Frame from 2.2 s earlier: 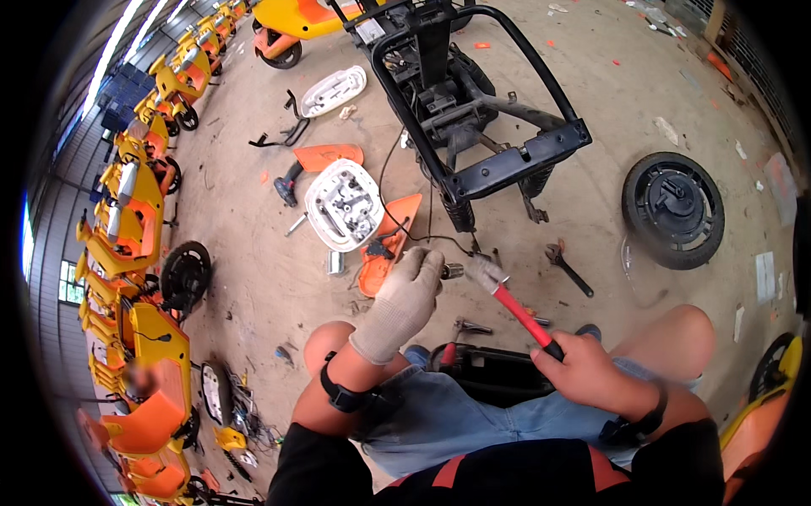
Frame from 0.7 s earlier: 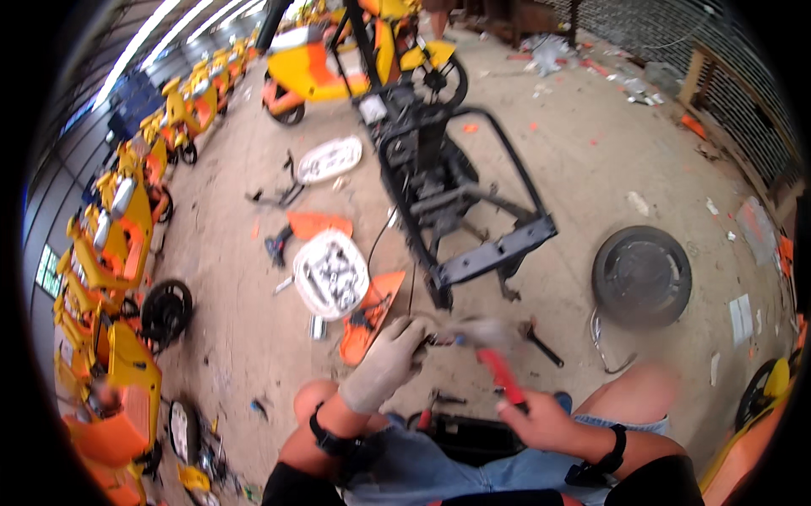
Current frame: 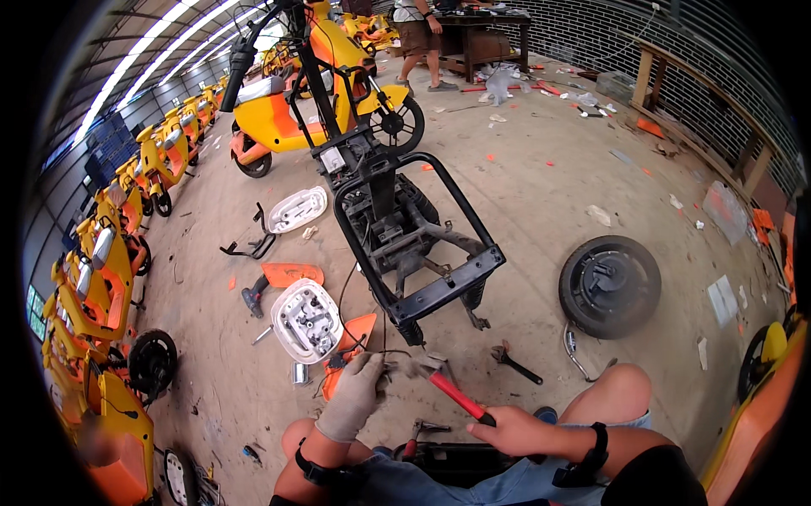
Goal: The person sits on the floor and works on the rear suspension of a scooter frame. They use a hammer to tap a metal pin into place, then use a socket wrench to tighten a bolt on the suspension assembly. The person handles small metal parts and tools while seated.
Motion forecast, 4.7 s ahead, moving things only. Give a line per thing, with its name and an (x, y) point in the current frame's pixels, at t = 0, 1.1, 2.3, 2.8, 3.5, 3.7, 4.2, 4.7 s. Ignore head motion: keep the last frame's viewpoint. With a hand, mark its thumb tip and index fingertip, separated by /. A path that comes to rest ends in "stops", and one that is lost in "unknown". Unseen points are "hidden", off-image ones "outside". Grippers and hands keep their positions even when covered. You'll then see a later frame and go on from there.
red-handled claw hammer: (454, 392) (560, 396) (516, 362) (484, 383) (491, 378) (548, 391) (540, 379) (503, 379)
short chrome socket: (390, 367) (405, 372) hidden (399, 369) (396, 365) (409, 367) (405, 369) (402, 367)
left hand: (379, 354)/(385, 364) (392, 367)/(394, 369) (390, 354)/(396, 367) (380, 355)/(390, 366) (377, 352)/(384, 366) (388, 354)/(395, 368) stops
right hand: (470, 425)/(485, 432) (505, 419)/(508, 423) (498, 404)/(508, 413) (492, 418)/(504, 427) (490, 417)/(504, 426) (495, 410)/(506, 420) (496, 410)/(508, 423) (495, 417)/(507, 425)

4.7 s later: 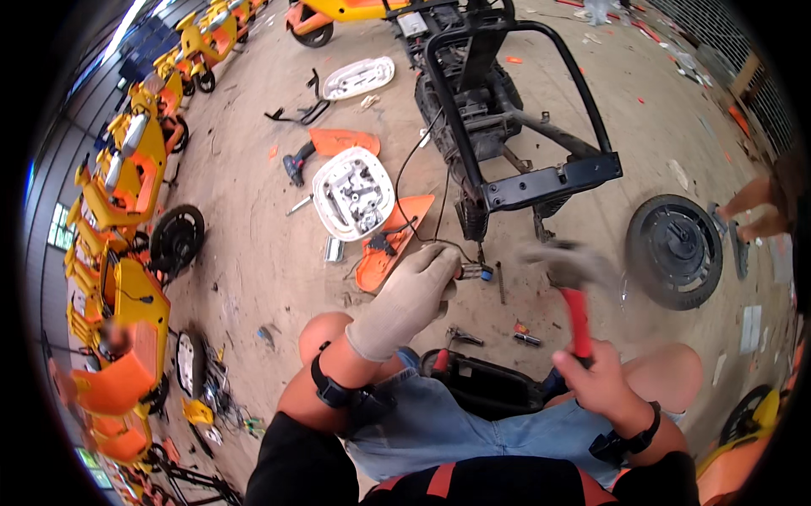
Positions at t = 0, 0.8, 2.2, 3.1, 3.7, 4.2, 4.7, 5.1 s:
red-handled claw hammer: (578, 314) (608, 323) (548, 308) (529, 315) (571, 285) (603, 280) (595, 287) (579, 292)
short chrome socket: (471, 269) (479, 273) (469, 270) (503, 254) (524, 243) stops
small dark metal housing: (454, 273) (462, 277) (450, 275) (449, 283) (448, 288) (486, 293) (485, 300) (477, 267)
left hand: (454, 252)/(456, 271) (463, 252)/(465, 271) (452, 252)/(454, 272) (458, 256)/(456, 275) (456, 254)/(456, 276) (492, 318)/(498, 312) (490, 324)/(511, 280) (511, 278)/(500, 262)
right hand: (557, 357)/(565, 370) (555, 357)/(558, 369) (547, 352)/(557, 364) (532, 351)/(540, 351) (559, 327)/(556, 338) (575, 329)/(570, 345) (566, 338)/(570, 359) (563, 338)/(571, 353)

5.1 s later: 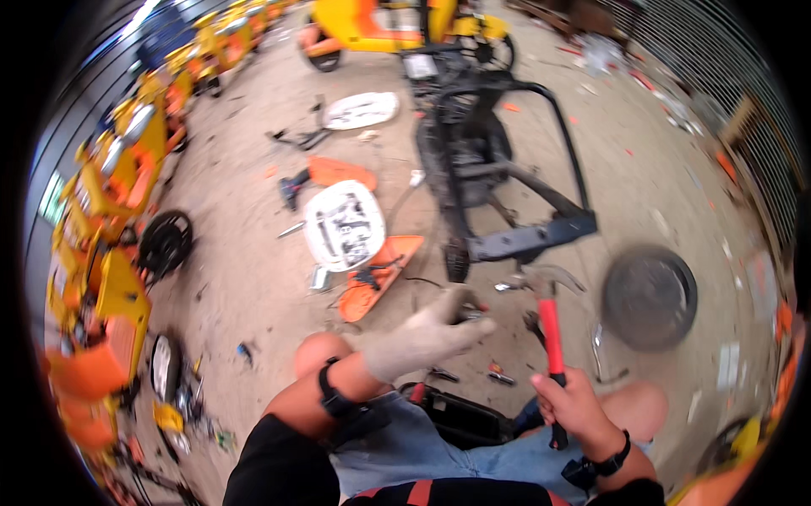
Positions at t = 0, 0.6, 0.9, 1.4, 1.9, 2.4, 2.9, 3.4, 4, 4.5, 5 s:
red-handled claw hammer: (551, 339) (505, 360) (485, 380) (562, 319) (562, 328) stops
small dark metal housing: (461, 311) (470, 310) hidden hidden hidden (484, 351) (479, 338) (472, 330) (478, 335) (483, 333) (490, 342)
dark metal pin: (475, 307) (484, 299) hidden hidden hidden (493, 347) (492, 338) (484, 333) (489, 333) (501, 334) (510, 340)
left hand: (492, 324)/(483, 308) (492, 308)/(486, 296) (492, 306)/(495, 321) (462, 301)/(470, 320) (477, 305)/(477, 318) (490, 321)/(495, 333) (486, 303)/(491, 337) (472, 303)/(477, 318) (479, 300)/(485, 327) (477, 319)/(494, 331) (489, 325)/(497, 339)
right hand: (535, 378)/(541, 393) (514, 388)/(527, 395) (503, 397)/(512, 409) (565, 330)/(573, 332) (559, 362)/(562, 364) (490, 370)/(495, 343) (493, 346)/(495, 332) (495, 329)/(501, 332) (496, 335)/(500, 329) (511, 328)/(511, 341) (517, 317)/(516, 359)

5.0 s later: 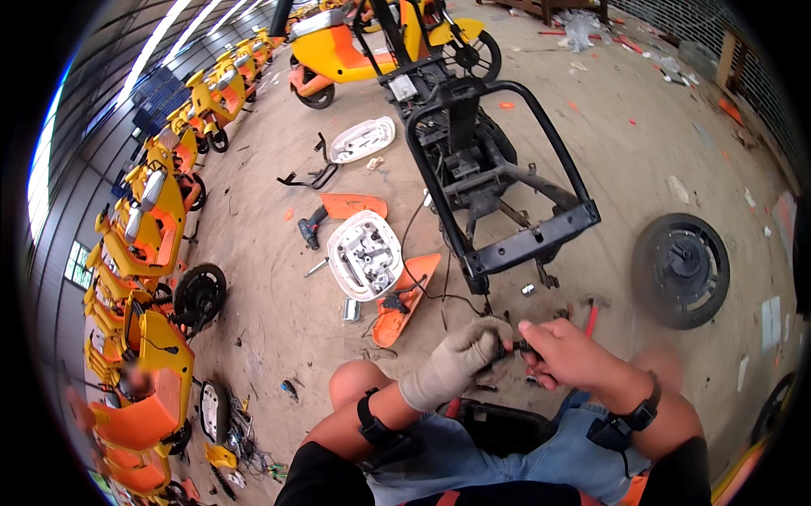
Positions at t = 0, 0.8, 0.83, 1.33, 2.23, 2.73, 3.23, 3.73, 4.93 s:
small dark metal housing: (498, 350) (497, 327) (498, 326) (496, 336) (501, 339) (503, 343) hidden hidden (515, 339)
dark metal pin: (520, 345) (522, 326) (521, 326) (517, 333) (518, 340) (516, 341) (523, 346) (513, 345) (519, 339)
left hand: (492, 335)/(507, 346) (490, 319)/(502, 339) (491, 319)/(503, 339) (491, 321)/(489, 358) (498, 313)/(494, 359) (505, 318)/(499, 356) (511, 341)/(501, 341) (503, 327)/(499, 341) (505, 318)/(517, 342)
right hand: (524, 321)/(531, 363) (521, 340)/(527, 316) (521, 340)/(526, 317) (523, 346)/(523, 322) (513, 351)/(513, 328) (506, 347)/(533, 342) (521, 321)/(539, 361) (517, 319)/(529, 365) (509, 331)/(529, 347)

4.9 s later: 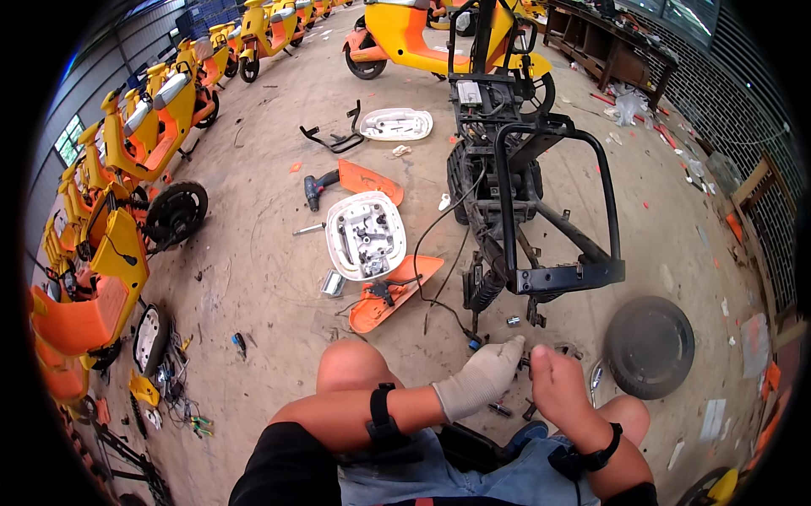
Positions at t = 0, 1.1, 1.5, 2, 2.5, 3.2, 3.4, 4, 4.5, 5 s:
small dark metal housing: (521, 362) (524, 367) (524, 367) (530, 369) (511, 358) (500, 362) (502, 363) (507, 366) stops
left hand: (519, 340)/(520, 366) (529, 356)/(528, 342) (533, 353)/(529, 350) (524, 376)/(533, 347) (514, 327)/(520, 358) (488, 374)/(511, 332) (490, 370)/(514, 333) (500, 389)/(507, 352) (500, 372)/(514, 343) (512, 363)/(508, 356)
right hand: (528, 352)/(536, 373) (523, 368)/(543, 372) (518, 372)/(544, 372) (516, 375)/(546, 372) (518, 371)/(539, 354) (513, 380)/(540, 370) (509, 383)/(539, 373) (509, 384)/(537, 371) (514, 377)/(544, 375) (516, 376)/(538, 369)

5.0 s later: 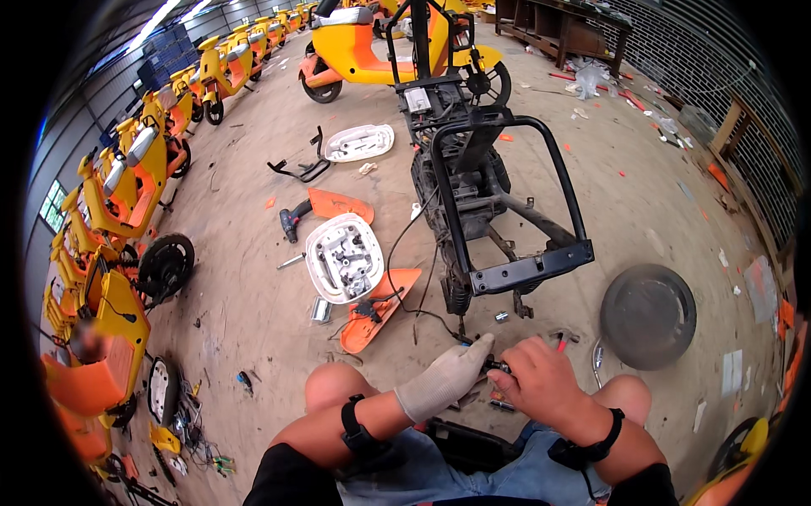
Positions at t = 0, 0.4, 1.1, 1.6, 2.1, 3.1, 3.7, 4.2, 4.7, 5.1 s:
small dark metal housing: (487, 364) (482, 367) (484, 365) (479, 358) (487, 368) (424, 329) hidden hidden hidden hidden
dark metal pin: (501, 366) (501, 366) (500, 366) (496, 359) (499, 367) (521, 332) (496, 364) (513, 370) (513, 371) (524, 355)
left hand: (489, 363)/(486, 356) (483, 368)/(484, 352) (483, 361)/(486, 345) (473, 328)/(489, 354) (483, 377)/(485, 343) (423, 301)/(426, 314) (379, 339)/(380, 342) (328, 282)/(339, 285) (374, 257)/(380, 261) (472, 305)/(466, 300)
right hand: (489, 376)/(511, 366) (489, 369)/(513, 372) (491, 375)/(508, 364) (499, 372)/(506, 353) (495, 379)/(501, 358) (506, 326)/(517, 346) (505, 367)/(514, 362) (511, 379)/(522, 372) (510, 380)/(523, 374) (520, 369)/(530, 365)

